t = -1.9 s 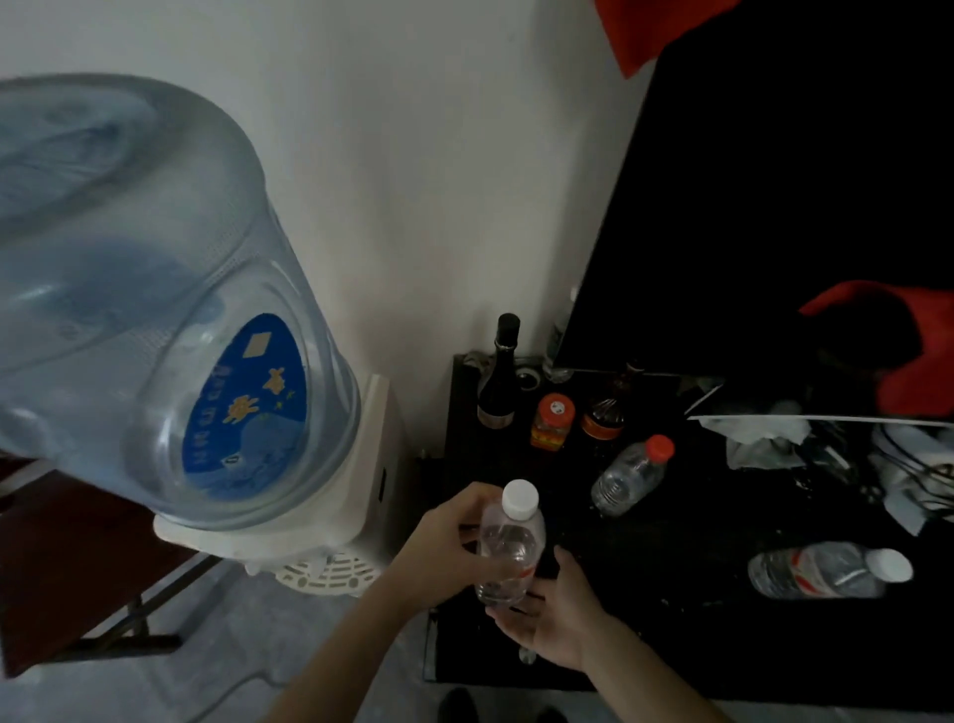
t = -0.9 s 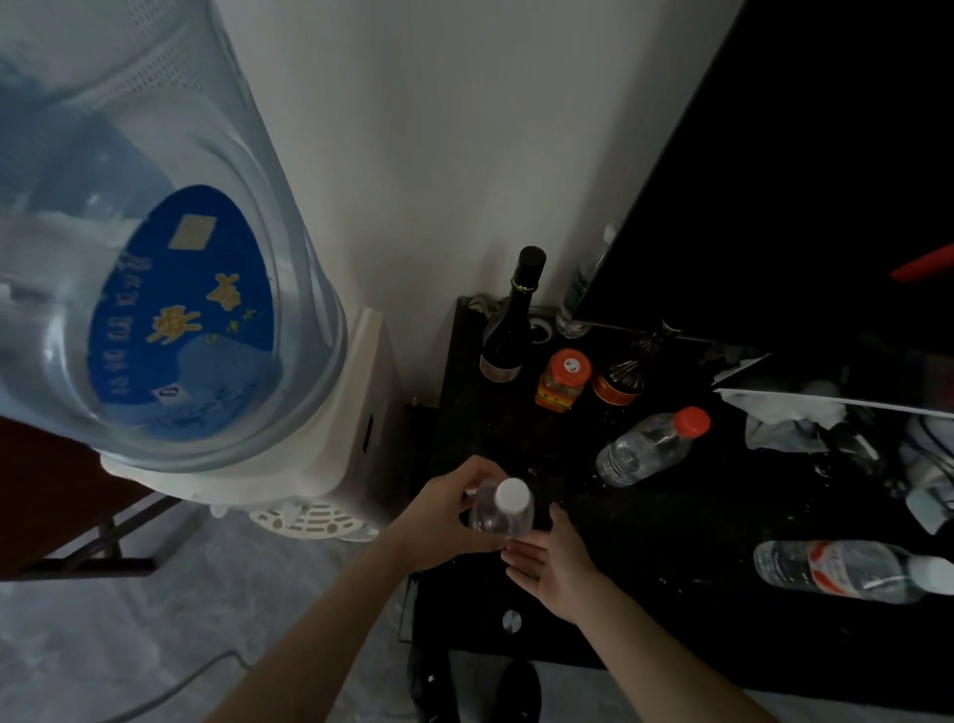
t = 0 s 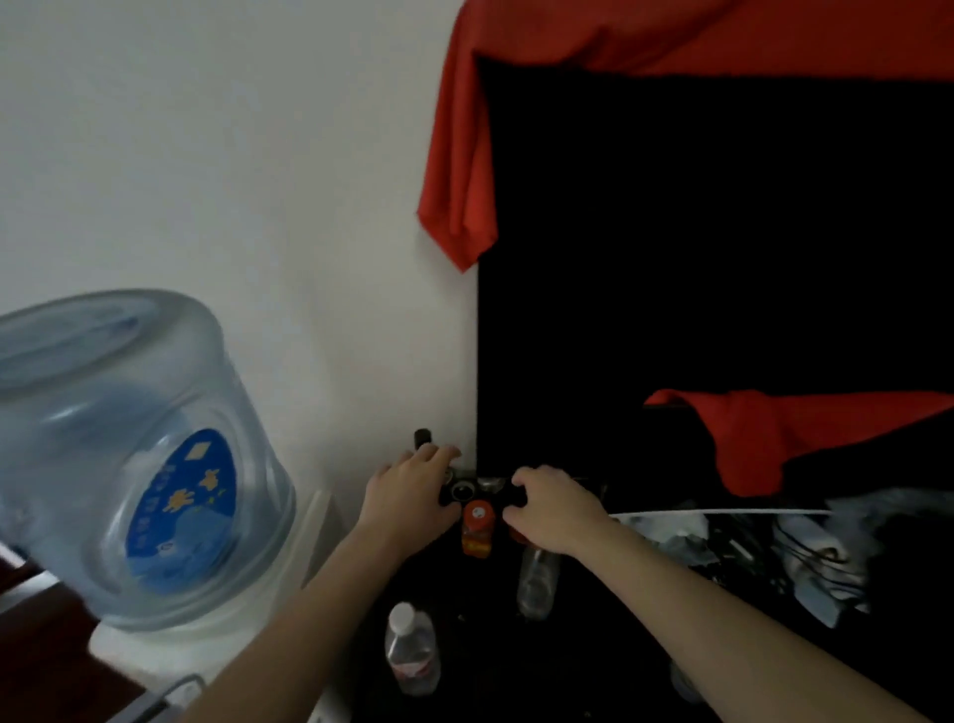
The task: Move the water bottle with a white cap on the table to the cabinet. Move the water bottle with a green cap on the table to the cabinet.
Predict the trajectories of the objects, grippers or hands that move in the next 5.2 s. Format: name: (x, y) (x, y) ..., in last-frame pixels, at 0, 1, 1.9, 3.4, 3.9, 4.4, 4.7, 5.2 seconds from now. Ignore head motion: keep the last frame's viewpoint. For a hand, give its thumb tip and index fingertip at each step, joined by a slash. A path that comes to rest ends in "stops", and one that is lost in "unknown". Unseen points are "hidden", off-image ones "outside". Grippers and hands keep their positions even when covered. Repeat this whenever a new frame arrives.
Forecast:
left hand: (460, 503)/(458, 448) (802, 675)/(828, 578) unknown
right hand: (501, 502)/(512, 478) outside unknown

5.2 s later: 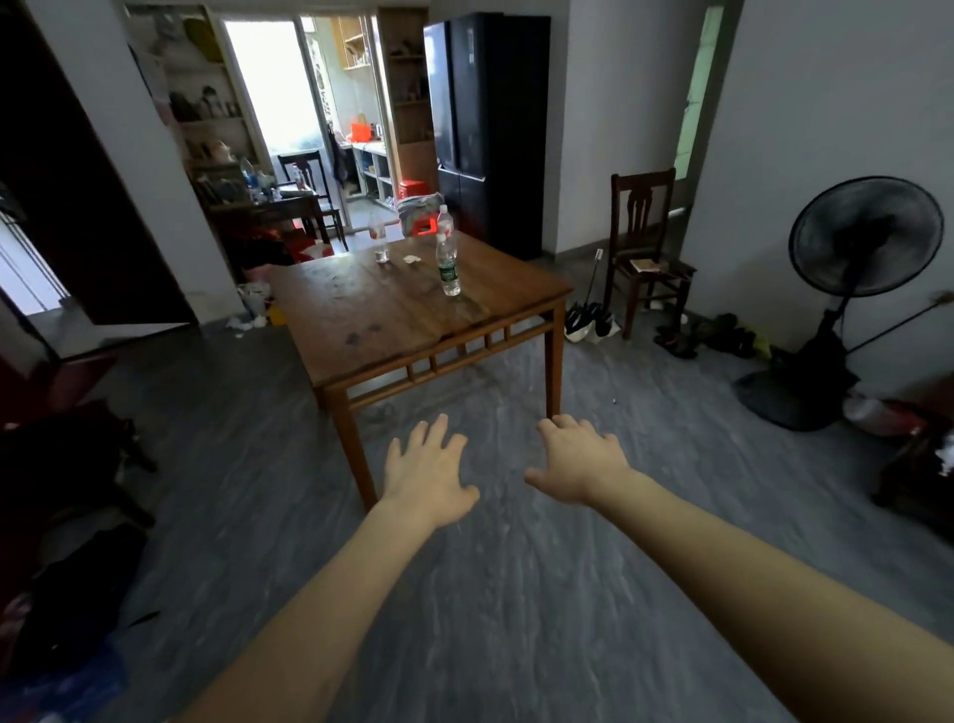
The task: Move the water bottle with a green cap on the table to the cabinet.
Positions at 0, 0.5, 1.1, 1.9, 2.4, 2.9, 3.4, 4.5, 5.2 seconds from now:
water bottle with green cap and green label: (447, 262) (447, 262) (447, 262) (447, 262) (447, 262) (448, 255) (443, 223) (431, 203) (418, 212)
left hand: (477, 484)/(464, 431) (494, 360)/(479, 332) (470, 284)/(459, 270) (462, 263)/(449, 257) (448, 269)/(433, 268) (456, 256)/(446, 248) (450, 225)/(439, 211) (438, 202)/(426, 189) (422, 211)/(402, 204)
right hand: (522, 469)/(538, 424) (523, 342)/(534, 320) (491, 263)/(501, 253) (479, 249)/(481, 242) (462, 261)/(461, 255) (462, 265)/(461, 259) (461, 254)/(460, 264) (446, 233)/(438, 249) (424, 246)/(424, 259)

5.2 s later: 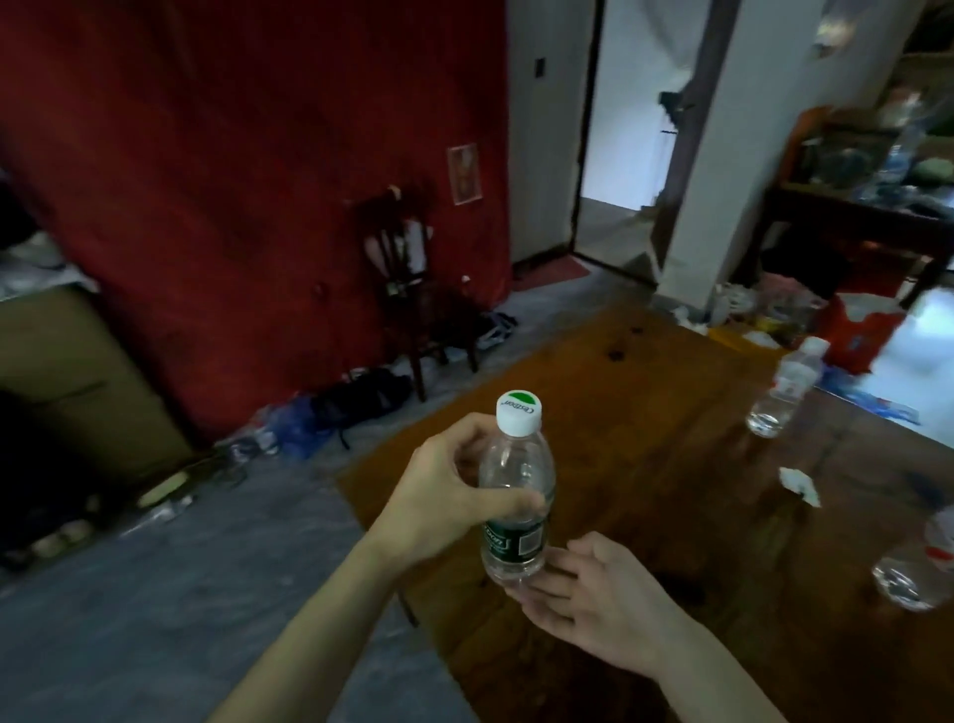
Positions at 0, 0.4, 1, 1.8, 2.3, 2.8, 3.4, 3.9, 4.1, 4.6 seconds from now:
water bottle with green cap and green label: (516, 492) (171, 586) outside hidden hidden hidden hidden hidden hidden hidden
left hand: (537, 502)/(523, 436) (207, 577)/(169, 514) outside unknown
right hand: (567, 544)/(529, 560) (316, 593)/(282, 624) outside outside outside unknown

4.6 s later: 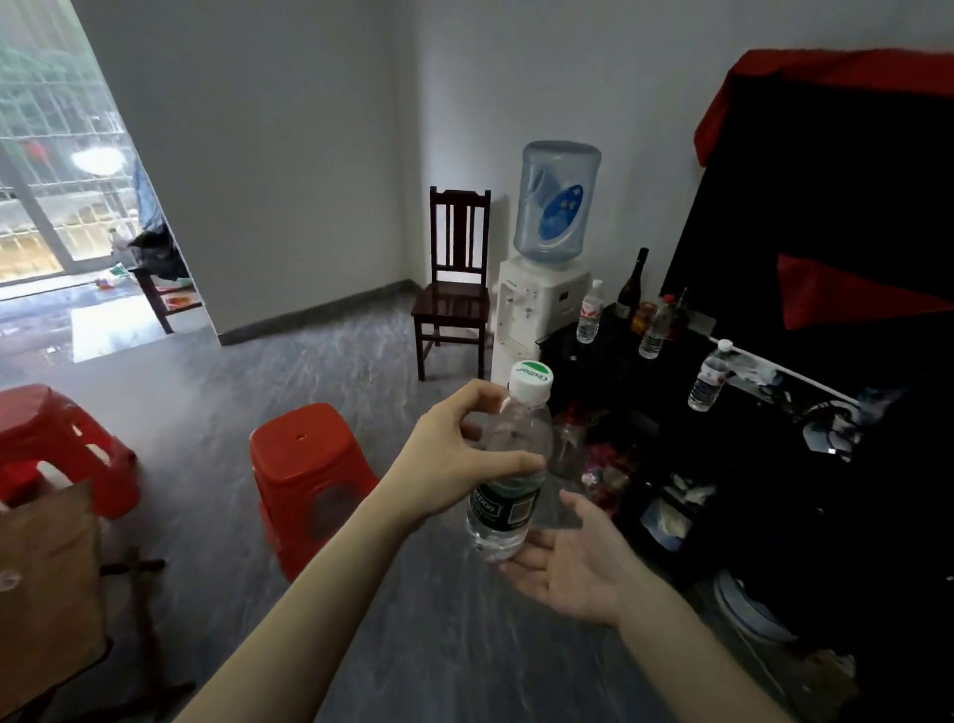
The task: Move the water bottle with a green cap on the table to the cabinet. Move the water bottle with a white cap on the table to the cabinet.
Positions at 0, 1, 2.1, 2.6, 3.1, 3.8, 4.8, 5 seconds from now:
water bottle with green cap and green label: (511, 465) (565, 264) (638, 284) (646, 306) (647, 314) (640, 319) stops
left hand: (545, 463)/(521, 407) (576, 284)/(571, 264) (641, 300)/(644, 289) (649, 323)/(650, 312) (647, 333)/(650, 321) (647, 269)/(657, 255) (681, 279)/(694, 258) (687, 281)/(708, 260)
right hand: (552, 493)/(503, 540) (584, 324)/(552, 348) (647, 341)/(623, 351) (658, 355)/(638, 365) (666, 355)/(642, 361) (671, 259)/(675, 272) (717, 283)/(751, 271) (724, 280)/(756, 273)

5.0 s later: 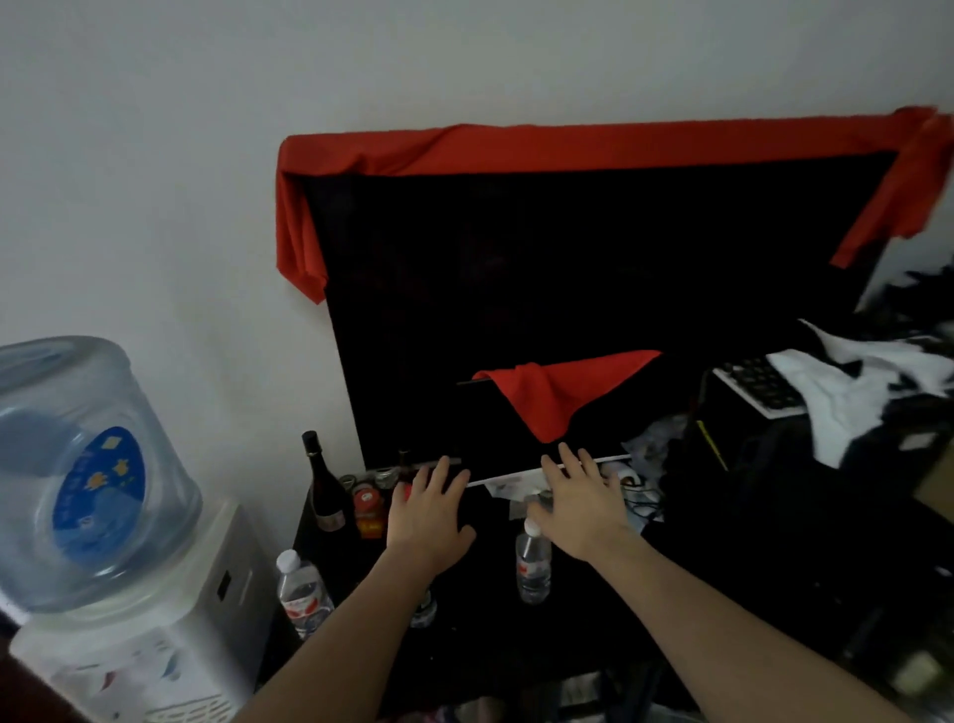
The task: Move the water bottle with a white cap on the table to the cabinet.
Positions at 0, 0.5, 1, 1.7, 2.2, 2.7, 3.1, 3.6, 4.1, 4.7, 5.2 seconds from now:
left hand: (471, 523)/(464, 463) (548, 595)/(540, 527) outside/(906, 722) unknown
right hand: (530, 498)/(543, 452) (643, 608)/(672, 542) outside unknown

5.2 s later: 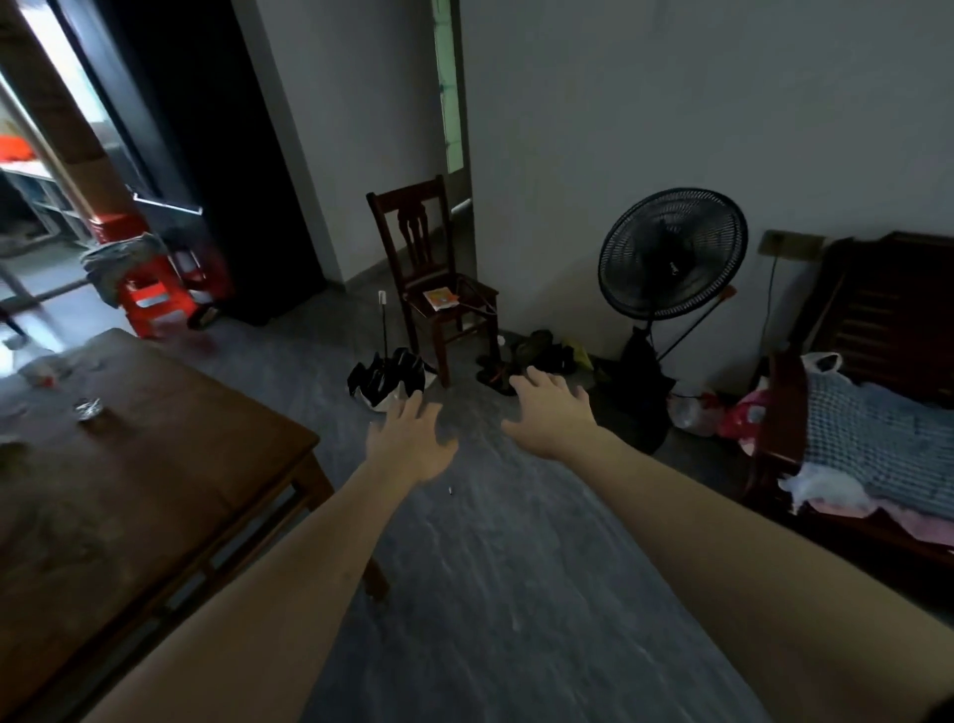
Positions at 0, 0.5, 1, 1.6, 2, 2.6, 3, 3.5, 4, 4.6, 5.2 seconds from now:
clear water bottle with white cap and red label: (67, 388) (67, 388) (67, 388) (67, 388) (67, 388) (67, 388) (67, 388) (67, 388) (67, 388) (41, 378) (15, 311)
left hand: (458, 435)/(436, 397) (429, 350)/(415, 328) (378, 298)/(358, 288) (346, 263)/(324, 258) (286, 273)/(262, 274) (183, 301)/(154, 308) (134, 323)/(102, 334) (88, 359)/(52, 376) (71, 365)/(22, 399) (48, 352)/(30, 378) (22, 295)/outside
right hand: (501, 421)/(511, 378) (464, 341)/(472, 315) (400, 280)/(401, 261) (365, 245)/(358, 233) (305, 251)/(293, 241) (197, 274)/(175, 269) (132, 302)/(102, 305) (77, 339)/(35, 345) (53, 362)/(7, 373) (66, 373)/(22, 388) (35, 343)/(61, 357)

